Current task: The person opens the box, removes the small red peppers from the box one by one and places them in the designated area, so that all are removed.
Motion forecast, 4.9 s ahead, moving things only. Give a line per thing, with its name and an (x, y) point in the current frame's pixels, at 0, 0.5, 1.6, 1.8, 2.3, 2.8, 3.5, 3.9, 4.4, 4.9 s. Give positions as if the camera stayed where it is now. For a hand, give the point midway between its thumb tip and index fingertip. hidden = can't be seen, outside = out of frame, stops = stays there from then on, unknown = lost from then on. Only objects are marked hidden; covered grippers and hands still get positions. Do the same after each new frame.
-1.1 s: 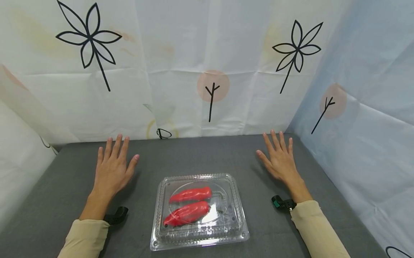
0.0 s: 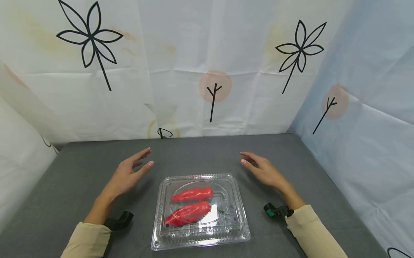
clear plastic clamshell box: (200, 209) (200, 209) (201, 194) (199, 189) (200, 185) (203, 182) (211, 172) stops
left hand: (149, 157) (163, 175) (165, 172) (164, 169) (165, 166) (166, 166) (180, 176) stops
right hand: (241, 158) (233, 170) (230, 167) (230, 168) (229, 166) (231, 165) (239, 158) stops

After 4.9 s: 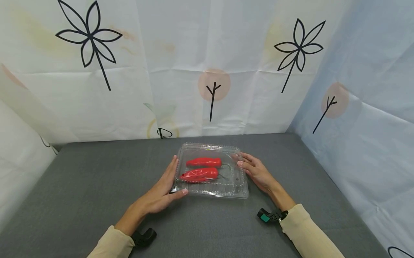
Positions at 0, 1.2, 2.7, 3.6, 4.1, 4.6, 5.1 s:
clear plastic clamshell box: (210, 171) (210, 174) (204, 193) (206, 190) stops
left hand: (181, 175) (177, 165) (164, 158) (170, 158) (166, 156) (174, 163) (196, 187)
right hand: (237, 159) (239, 155) (229, 178) stops

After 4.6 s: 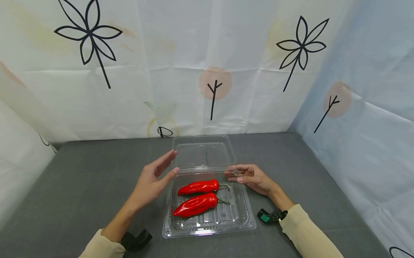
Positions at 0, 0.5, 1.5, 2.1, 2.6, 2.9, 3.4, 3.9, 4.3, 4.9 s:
red chili pepper: (197, 205) (197, 205) (199, 203) (201, 207) (202, 201) (202, 195) (191, 178) (165, 161) (150, 155) (123, 154)
left hand: (175, 162) (197, 187) (204, 204) (205, 210) (206, 204) (205, 197) (191, 177) (165, 159) (150, 152) (121, 150)

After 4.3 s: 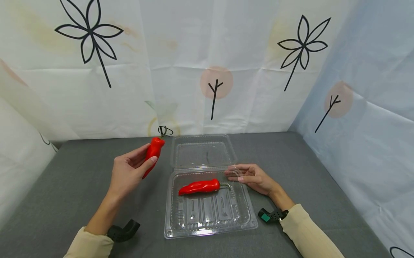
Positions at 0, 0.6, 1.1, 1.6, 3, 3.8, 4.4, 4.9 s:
red chili pepper: (151, 155) (124, 153) (112, 159) (108, 163) (109, 164) (111, 167) stops
left hand: (150, 151) (122, 149) (110, 157) (105, 161) (106, 161) (117, 149) (154, 157) (189, 173)

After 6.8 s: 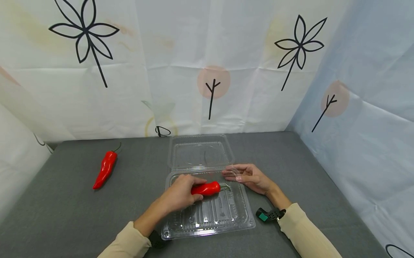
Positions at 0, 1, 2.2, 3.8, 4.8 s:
red chili pepper: (202, 189) (194, 171) (148, 153) (127, 162) (124, 161)
left hand: (204, 191) (193, 175) (145, 151) (123, 161) (120, 159)

